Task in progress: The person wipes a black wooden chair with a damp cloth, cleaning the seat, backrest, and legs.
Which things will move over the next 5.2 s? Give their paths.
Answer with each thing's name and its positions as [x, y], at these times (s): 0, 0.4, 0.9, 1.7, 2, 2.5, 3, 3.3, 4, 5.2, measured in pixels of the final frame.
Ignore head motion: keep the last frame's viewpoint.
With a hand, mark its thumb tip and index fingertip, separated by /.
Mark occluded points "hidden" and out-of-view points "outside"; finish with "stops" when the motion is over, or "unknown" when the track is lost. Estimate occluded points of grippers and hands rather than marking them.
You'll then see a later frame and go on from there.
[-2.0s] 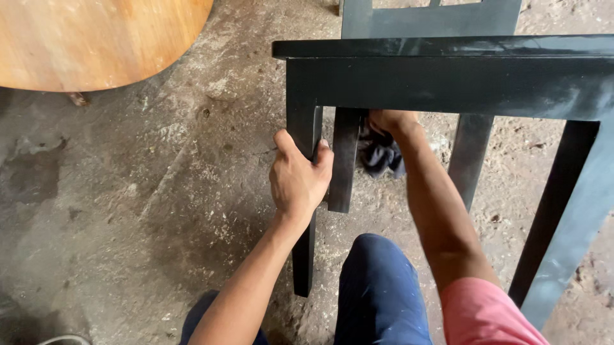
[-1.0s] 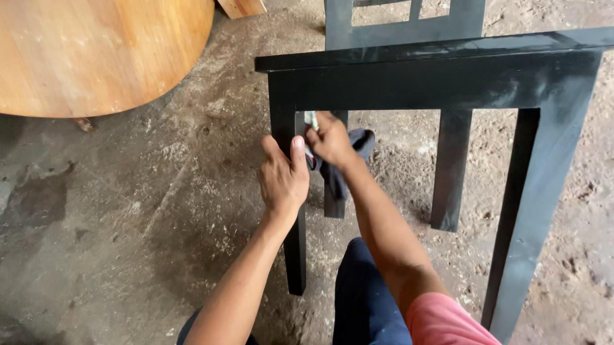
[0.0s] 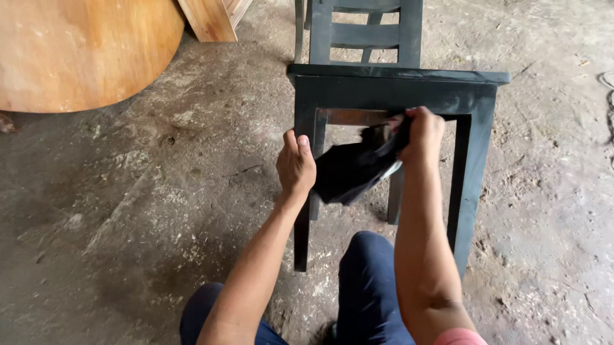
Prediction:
dark grey and white cloth: [360, 163] [339, 178] [335, 136] [420, 228] [407, 202] [352, 184] [361, 150] [378, 132] [408, 139] [385, 150]
left hand: [303, 135]/[293, 128] [304, 141]/[308, 133] [308, 138]/[299, 132] [324, 144]/[301, 135] [413, 250]/[380, 210] [328, 187]/[345, 175] [357, 140]/[370, 129] [394, 119]/[400, 113] [447, 133]/[443, 124] [395, 102]/[398, 100]
right hand: [405, 107]/[402, 115] [335, 121]/[333, 122] [326, 104]/[321, 85] [442, 196]/[448, 180] [428, 176]/[432, 168] [457, 63]/[455, 55] [428, 44]/[423, 55] [430, 54]/[425, 62] [440, 66]/[438, 75] [431, 67]/[431, 75]

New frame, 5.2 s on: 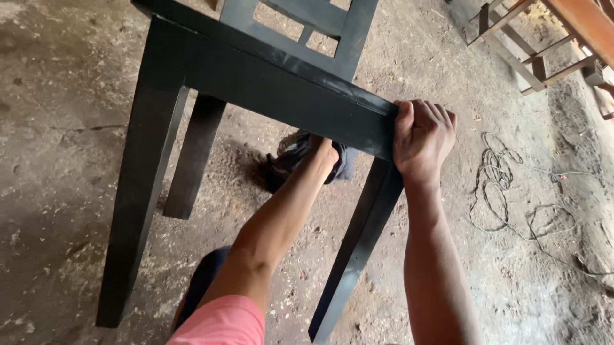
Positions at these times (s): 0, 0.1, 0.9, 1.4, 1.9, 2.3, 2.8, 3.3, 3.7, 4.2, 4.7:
dark grey and white cloth: [302, 160] [305, 162] [300, 154] [302, 178] [278, 150] [290, 148] [309, 188] [240, 132] [301, 107] [356, 240] [370, 260]
left hand: [332, 112]/[336, 109] [338, 121]/[342, 119] [325, 113]/[328, 116] [312, 171]/[309, 164] [327, 126]/[326, 121] [337, 122]/[339, 132] [333, 209]/[336, 209] [247, 139]/[246, 126] [369, 143]/[375, 110] [400, 277]/[367, 268] [411, 302]/[394, 261]
right hand: [403, 100]/[395, 108] [404, 101]/[396, 107] [405, 95]/[396, 100] [404, 93]/[397, 99] [398, 90]/[389, 98] [396, 90]/[388, 102] [415, 93]/[398, 105] [393, 98]/[382, 107] [366, 197]/[378, 174] outside/[383, 250] [420, 257]/[433, 239]

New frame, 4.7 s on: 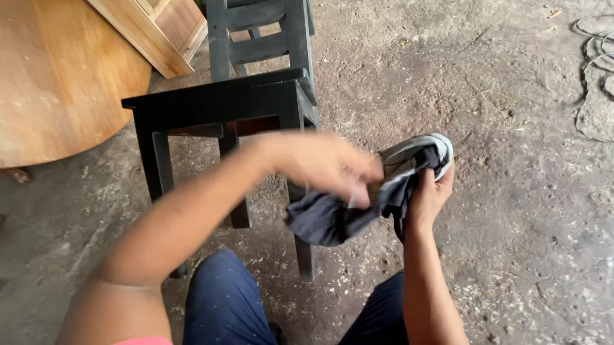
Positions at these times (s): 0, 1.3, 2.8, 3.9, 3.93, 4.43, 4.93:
dark grey and white cloth: [379, 187] [321, 127] [322, 148] [327, 151] [327, 152] [322, 138] [322, 147]
left hand: [351, 196]/[368, 176] [286, 60]/[270, 60] [288, 62]/[274, 52] [286, 68]/[269, 55] [286, 68]/[269, 55] [284, 67]/[267, 54] [281, 65]/[266, 53]
right hand: [428, 163]/[446, 139] [314, 123]/[319, 117] [323, 132]/[325, 126] [320, 133]/[319, 122] [320, 132]/[319, 122] [316, 121]/[319, 115] [316, 119]/[322, 119]

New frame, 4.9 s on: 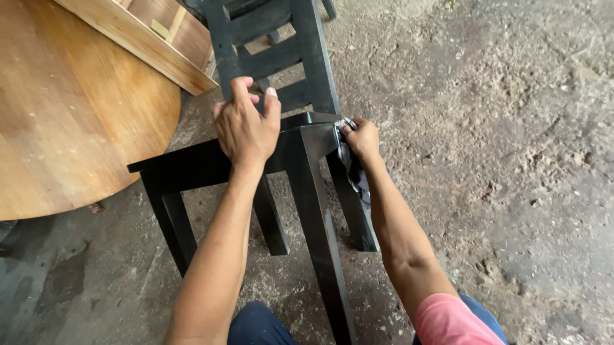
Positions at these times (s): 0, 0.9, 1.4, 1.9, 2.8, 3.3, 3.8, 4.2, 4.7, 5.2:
dark grey and white cloth: [350, 155] [341, 287] [361, 169] [364, 232] [352, 173] [306, 190] [315, 199] [349, 252] [414, 207] [327, 250]
right hand: [338, 124]/[346, 120] [319, 324]/[312, 306] [385, 149]/[394, 134] [364, 228]/[387, 210] [345, 136]/[344, 116] [290, 233]/[272, 203] [310, 232]/[309, 203] [347, 248]/[357, 220] [461, 206]/[434, 178] [316, 278]/[297, 261]

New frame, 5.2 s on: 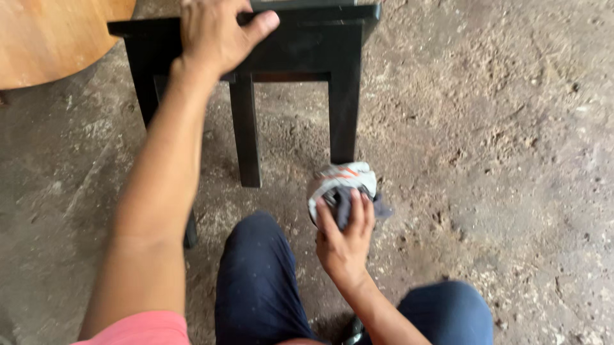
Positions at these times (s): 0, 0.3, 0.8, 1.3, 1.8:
dark grey and white cloth: [345, 194] [339, 192] [334, 213] outside [268, 101]
right hand: [325, 220]/[317, 200] [327, 223]/[324, 199] [341, 255]/[328, 210] outside [211, 158]/[236, 108]

